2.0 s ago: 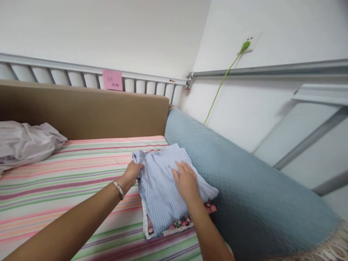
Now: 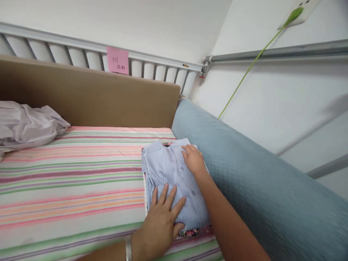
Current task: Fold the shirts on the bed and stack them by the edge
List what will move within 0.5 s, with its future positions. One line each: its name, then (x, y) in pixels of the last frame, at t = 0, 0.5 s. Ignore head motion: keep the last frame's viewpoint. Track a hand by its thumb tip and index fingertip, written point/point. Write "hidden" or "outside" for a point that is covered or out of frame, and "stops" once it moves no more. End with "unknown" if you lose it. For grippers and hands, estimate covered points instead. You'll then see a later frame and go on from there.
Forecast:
left hand: (181, 226)/(188, 199) (178, 216)/(172, 188)
right hand: (183, 151)/(182, 147) (175, 154)/(177, 148)

